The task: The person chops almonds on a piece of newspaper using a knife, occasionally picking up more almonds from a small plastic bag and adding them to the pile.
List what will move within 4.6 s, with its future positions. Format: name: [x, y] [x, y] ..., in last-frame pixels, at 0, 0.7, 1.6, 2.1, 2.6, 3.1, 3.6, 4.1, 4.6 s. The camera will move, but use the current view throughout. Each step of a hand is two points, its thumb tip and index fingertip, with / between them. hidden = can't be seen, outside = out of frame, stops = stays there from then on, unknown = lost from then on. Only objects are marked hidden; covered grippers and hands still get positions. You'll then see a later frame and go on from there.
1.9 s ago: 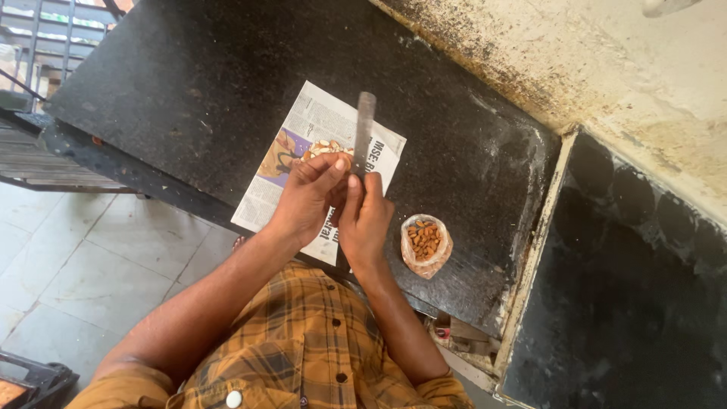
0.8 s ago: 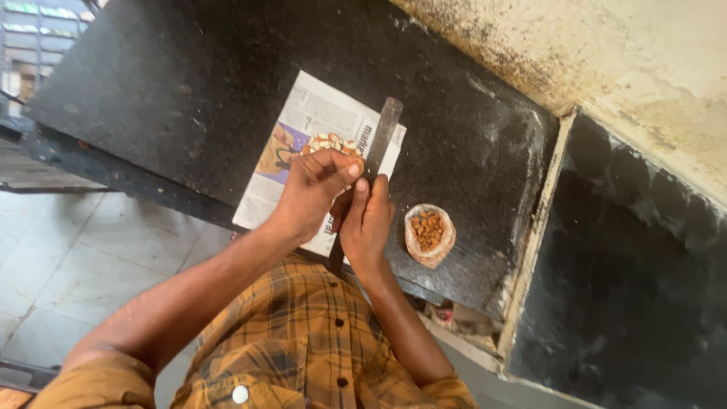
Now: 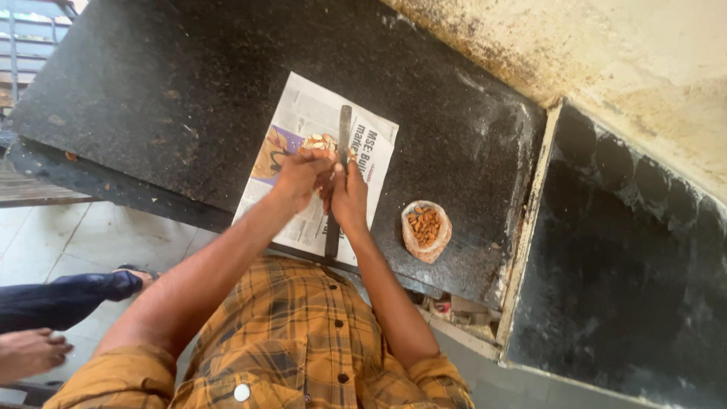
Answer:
long knife with black handle: [338, 182] [422, 253] [464, 290] [436, 255] [391, 218] [372, 196] stops
almond: hidden hidden hidden [405, 223] [372, 220] [362, 173] [365, 170] [367, 172] [369, 176]
left hand: [332, 156]/[335, 157] [376, 162]/[377, 162] [422, 212]/[428, 210] [403, 221]/[403, 222] [365, 219]/[370, 217] [353, 177]/[360, 177] [356, 172]/[366, 175] [358, 175]/[367, 180] [362, 178]/[368, 181]
right hand: [338, 164]/[330, 165] [435, 237]/[423, 244] [474, 278]/[464, 287] [429, 243]/[428, 244] [366, 217]/[379, 211] [369, 192]/[363, 203] stops

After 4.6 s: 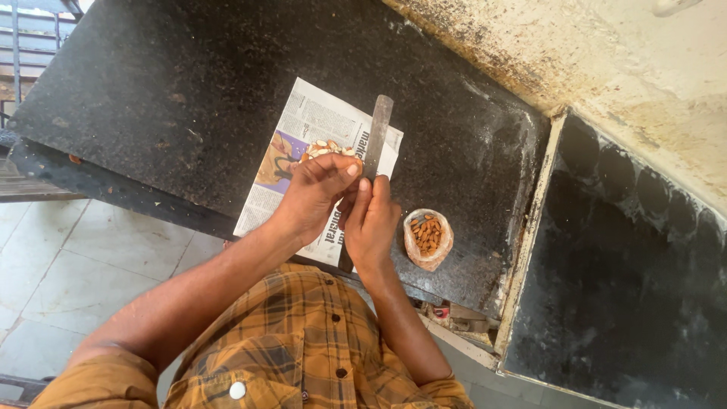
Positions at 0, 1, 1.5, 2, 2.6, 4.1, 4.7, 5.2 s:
long knife with black handle: [366, 183] [370, 182] [357, 177] [409, 224] [446, 302] [364, 208] [369, 197] [371, 199]
left hand: [353, 167]/[359, 171] [361, 171]/[366, 177] [347, 164]/[352, 164] [316, 141]/[322, 133] [423, 220]/[433, 219] [342, 182]/[347, 185] [353, 181]/[362, 183] [357, 182]/[361, 182]
right hand: [362, 178]/[357, 195] [364, 178]/[359, 195] [356, 168]/[347, 179] [414, 213]/[402, 214] [466, 287]/[461, 294] [362, 202]/[356, 212] [365, 198]/[362, 208] [366, 198]/[363, 210]

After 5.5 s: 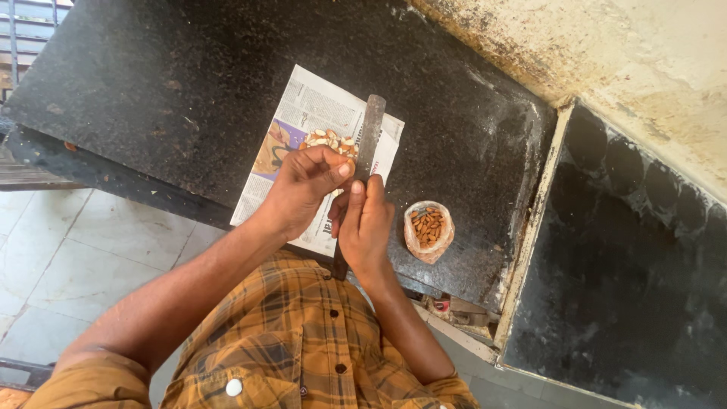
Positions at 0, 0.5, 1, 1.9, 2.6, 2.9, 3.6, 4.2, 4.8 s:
long knife with black handle: [359, 184] [358, 190] [369, 188] [368, 175] [344, 171] [371, 187] [446, 290] [466, 302] [459, 261]
almond: [351, 166] [350, 166] [363, 167] [370, 153] [325, 143] hidden hidden hidden hidden
left hand: [345, 165]/[349, 175] [347, 168]/[351, 174] [359, 162]/[362, 175] [367, 148]/[370, 160] [326, 149]/[327, 147] [318, 130]/[320, 125] [415, 216]/[430, 210] [422, 229]/[437, 222] [442, 242]/[445, 241]
right hand: [354, 180]/[350, 196] [355, 181]/[350, 196] [366, 179]/[356, 194] [366, 163]/[356, 175] [342, 154]/[336, 157] [373, 167]/[365, 177] [461, 276]/[449, 282] [478, 290]/[469, 296] [444, 249]/[450, 252]

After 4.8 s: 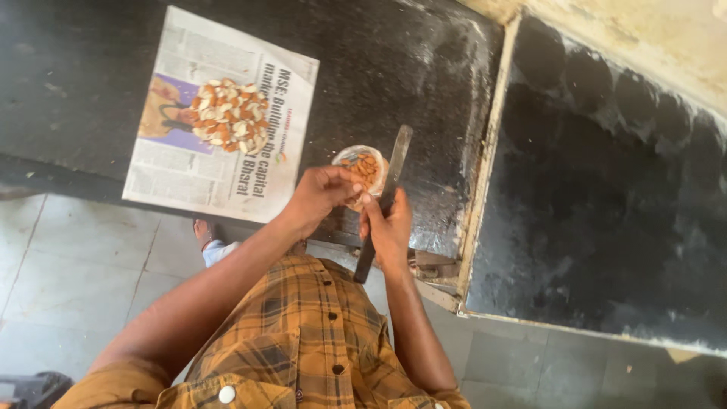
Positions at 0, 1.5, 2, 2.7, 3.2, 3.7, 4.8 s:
long knife with black handle: [384, 203] [181, 111] [182, 103] [201, 108] [198, 95] [204, 109] [220, 136]
almond: [363, 190] [172, 92] [175, 84] [187, 89] [198, 84] [194, 93] [214, 115]
left hand: [358, 185]/[363, 184] [161, 94]/[184, 98] [162, 86]/[186, 90] [179, 92]/[189, 103] [183, 83]/[196, 88] [182, 91]/[193, 96] [210, 114]/[217, 118]
right hand: [365, 193]/[375, 195] [171, 105]/[182, 129] [170, 99]/[180, 121] [187, 104]/[197, 126] [185, 91]/[192, 111] [193, 103]/[201, 123] [210, 119]/[209, 131]

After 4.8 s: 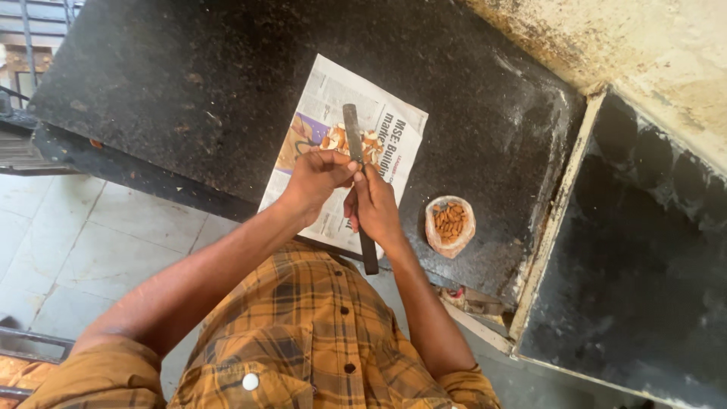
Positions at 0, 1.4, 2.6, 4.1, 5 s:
long knife with black handle: [361, 189] [411, 209] [502, 311] [367, 238] [359, 223]
left hand: [354, 165]/[357, 169] [305, 152]/[315, 141] [437, 215]/[436, 214] [346, 213]/[358, 214] [341, 205]/[348, 203]
right hand: [359, 174]/[350, 180] [403, 196]/[400, 199] [509, 293]/[502, 299] [360, 230]/[360, 242] [351, 219]/[352, 228]

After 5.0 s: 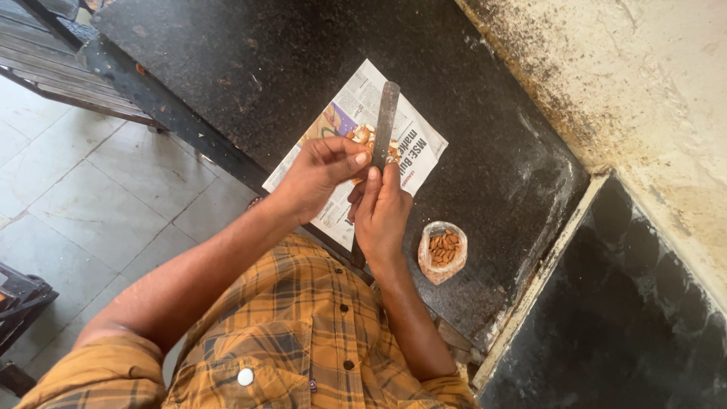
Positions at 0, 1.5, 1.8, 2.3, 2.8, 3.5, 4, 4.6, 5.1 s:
long knife with black handle: [375, 174] [377, 165] [409, 206] [465, 286] [457, 317] [454, 290] [451, 271] [405, 190] [380, 151]
almond: [368, 155] [355, 140] hidden hidden hidden hidden hidden hidden hidden
almond: hidden hidden hidden hidden hidden hidden [455, 237] [386, 175] [377, 127]
left hand: [362, 154]/[369, 155] [355, 142]/[356, 138] [338, 137]/[351, 135] [417, 208]/[424, 207] [440, 235]/[447, 231] [438, 243]/[438, 232] [455, 235]/[444, 236] [380, 175]/[388, 176] [369, 125]/[374, 132]
right hand: [371, 166]/[366, 178] [374, 150]/[365, 153] [410, 190]/[403, 197] [475, 274]/[466, 280] [468, 303]/[459, 310] [459, 276]/[451, 285] [450, 254]/[449, 253] [393, 178]/[396, 180] [383, 139]/[368, 144]

